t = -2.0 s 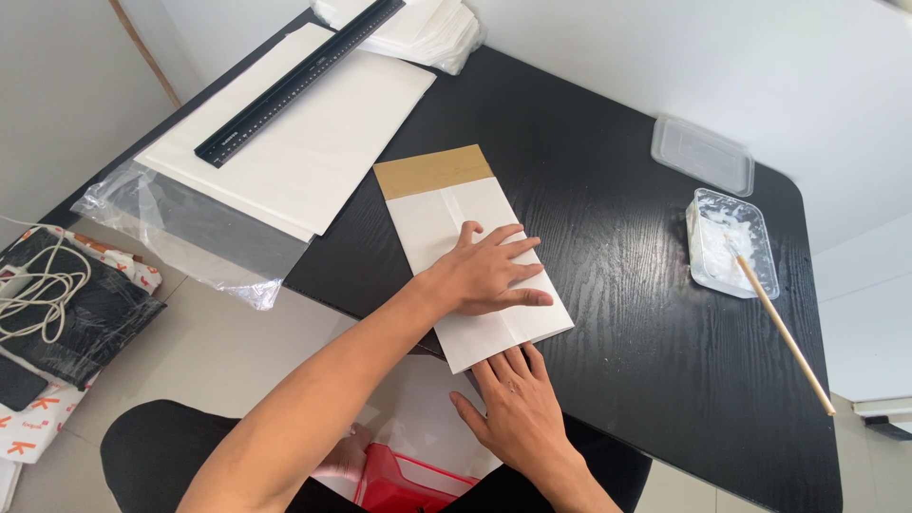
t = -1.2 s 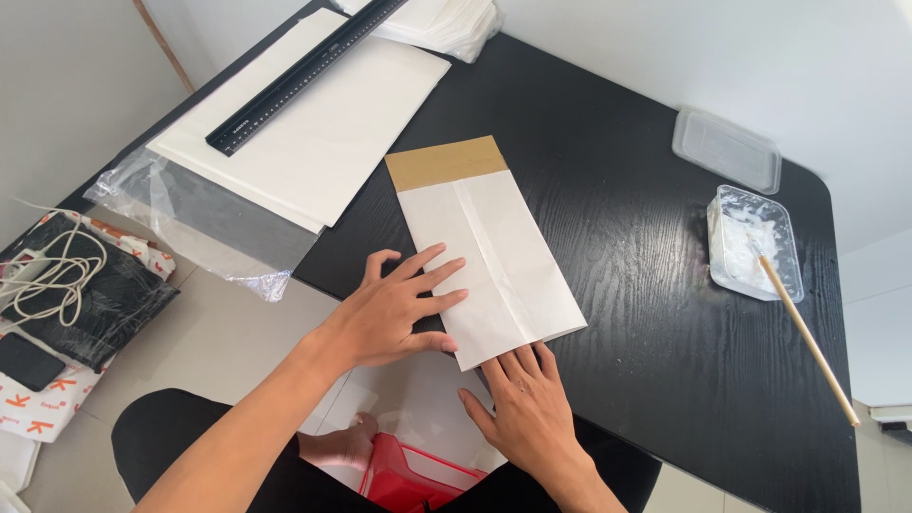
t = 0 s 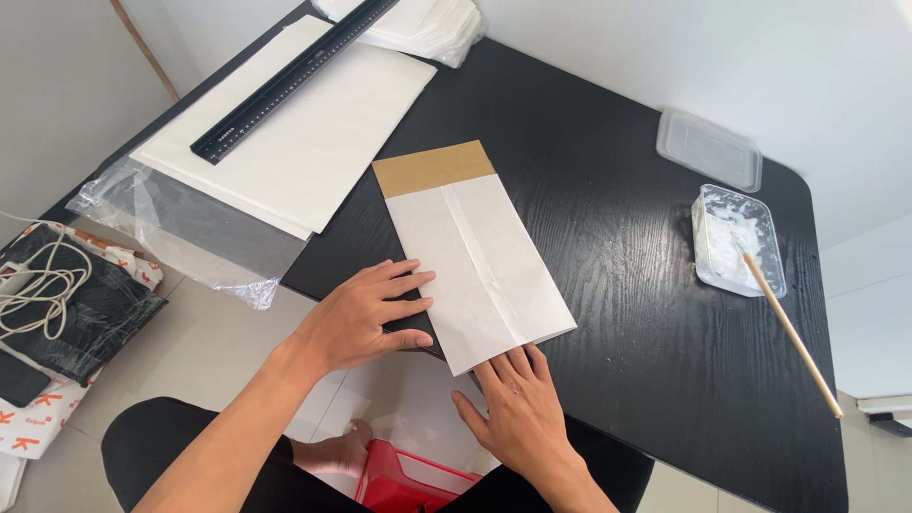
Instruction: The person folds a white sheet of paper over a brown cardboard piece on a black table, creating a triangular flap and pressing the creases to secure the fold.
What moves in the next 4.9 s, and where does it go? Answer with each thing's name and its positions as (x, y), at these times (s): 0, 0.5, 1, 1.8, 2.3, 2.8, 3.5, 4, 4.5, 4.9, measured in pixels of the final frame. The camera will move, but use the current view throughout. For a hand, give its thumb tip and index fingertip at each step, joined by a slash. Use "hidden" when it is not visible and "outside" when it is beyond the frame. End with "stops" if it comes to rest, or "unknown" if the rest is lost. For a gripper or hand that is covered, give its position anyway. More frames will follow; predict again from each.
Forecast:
left hand: (428, 344)/(431, 307) (428, 327)/(429, 308) (427, 317)/(428, 309) (434, 308)/(430, 310) (434, 303)/(434, 302) (436, 302)/(431, 308) (448, 321)/(451, 310) (425, 326)/(429, 313) (430, 330)/(433, 319) (432, 329)/(435, 318)
right hand: (456, 393)/(467, 354) (456, 391)/(466, 350) (454, 392)/(469, 354) (455, 382)/(471, 333) (454, 376)/(477, 332) (455, 373)/(479, 333) (456, 385)/(467, 342) (457, 385)/(469, 338) (480, 377)/(489, 360) (475, 389)/(484, 378)

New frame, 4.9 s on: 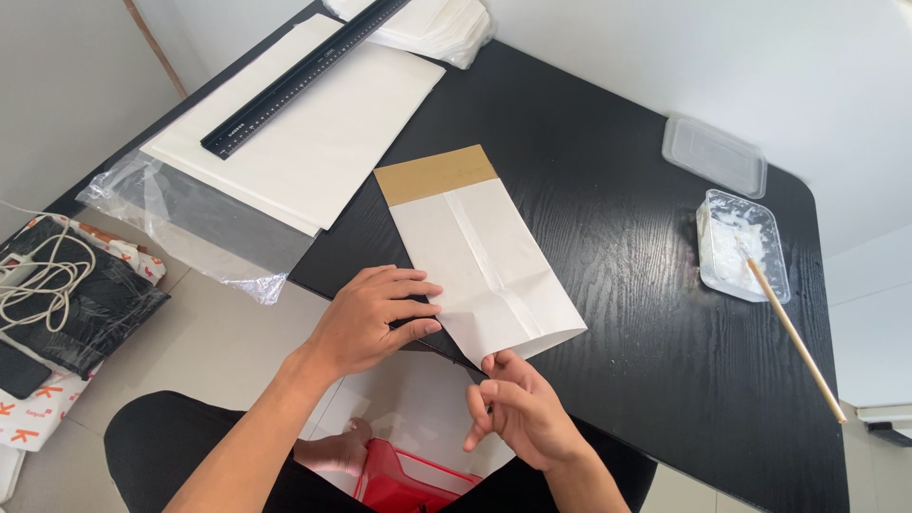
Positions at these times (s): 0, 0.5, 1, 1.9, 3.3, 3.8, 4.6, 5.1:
left hand: (437, 327)/(440, 316) (436, 325)/(438, 317) (435, 311)/(432, 314) (441, 306)/(437, 310) (442, 310)/(445, 307) (440, 304)/(442, 300) (435, 292)/(434, 279) (435, 293)/(426, 294)
right hand: (478, 387)/(487, 377) (478, 370)/(464, 349) (487, 370)/(481, 319) (480, 372)/(462, 328) (481, 364)/(465, 320) (479, 367)/(470, 315) (591, 297)/(581, 263) (547, 242)/(528, 235)

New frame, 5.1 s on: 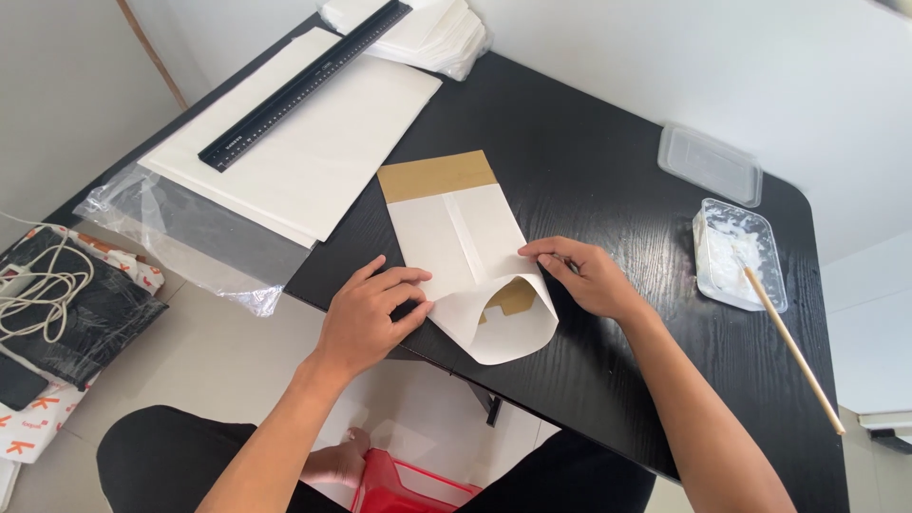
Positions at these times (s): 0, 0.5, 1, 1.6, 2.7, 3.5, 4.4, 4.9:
left hand: (430, 304)/(421, 305) (431, 302)/(422, 301) (433, 295)/(425, 298) (435, 285)/(426, 287) (477, 228)/(475, 255) (481, 225)/(494, 235) (419, 277)/(426, 273) (424, 277)/(424, 277)
right hand: (542, 252)/(523, 246) (534, 267)/(523, 263) (533, 267)/(524, 264) (535, 269)/(528, 264) stops

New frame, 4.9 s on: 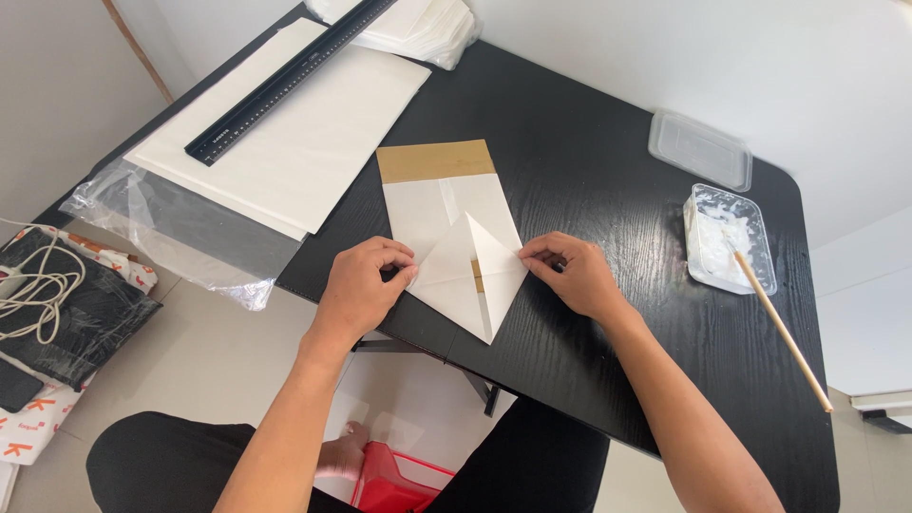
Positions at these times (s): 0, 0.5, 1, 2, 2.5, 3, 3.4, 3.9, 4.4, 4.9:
right hand: (528, 263)/(522, 255) (528, 264)/(520, 259) (539, 302)/(516, 289) (532, 328)/(500, 340) (419, 337)/(408, 301) (421, 334)/(421, 302) (436, 340)/(433, 314) (463, 359)/(457, 329) (464, 373)/(466, 337) (473, 380)/(473, 344)

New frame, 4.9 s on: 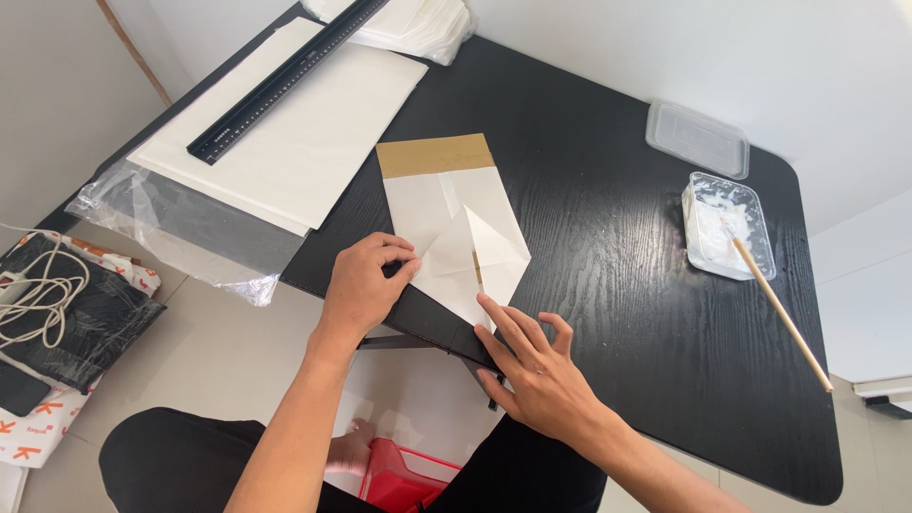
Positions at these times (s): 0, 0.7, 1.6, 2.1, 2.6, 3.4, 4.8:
left hand: (415, 260)/(417, 261) (416, 260)/(418, 262) (417, 258)/(412, 260) (412, 257)/(412, 263) (458, 191)/(461, 191) (500, 248)/(502, 237) (408, 259)/(408, 261)
right hand: (480, 368)/(480, 333) (487, 373)/(487, 342) (517, 248)/(514, 246) (519, 254)/(519, 252) (521, 259)/(522, 255) (521, 262)/(520, 256) (520, 247)/(522, 242)

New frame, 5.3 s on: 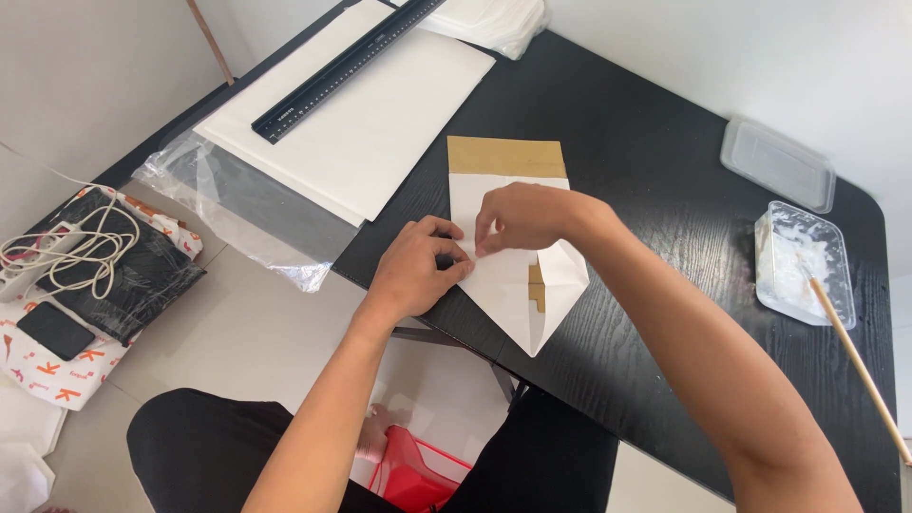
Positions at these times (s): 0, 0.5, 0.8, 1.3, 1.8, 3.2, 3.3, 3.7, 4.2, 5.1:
left hand: (467, 269)/(466, 268) (465, 268)/(467, 270) (465, 270)/(465, 271) (517, 234)/(500, 220) (524, 208)/(532, 213) (530, 217)/(533, 215) (531, 217)/(533, 216) (535, 217)/(537, 218) stops
right hand: (478, 250)/(476, 245) (494, 241)/(497, 236) (513, 221)/(517, 215) (555, 220)/(546, 208) (546, 235)/(539, 223) (536, 235)/(537, 218) (539, 231)/(537, 213) (535, 228)/(537, 207) (541, 226)/(540, 210) (559, 225)/(547, 225)

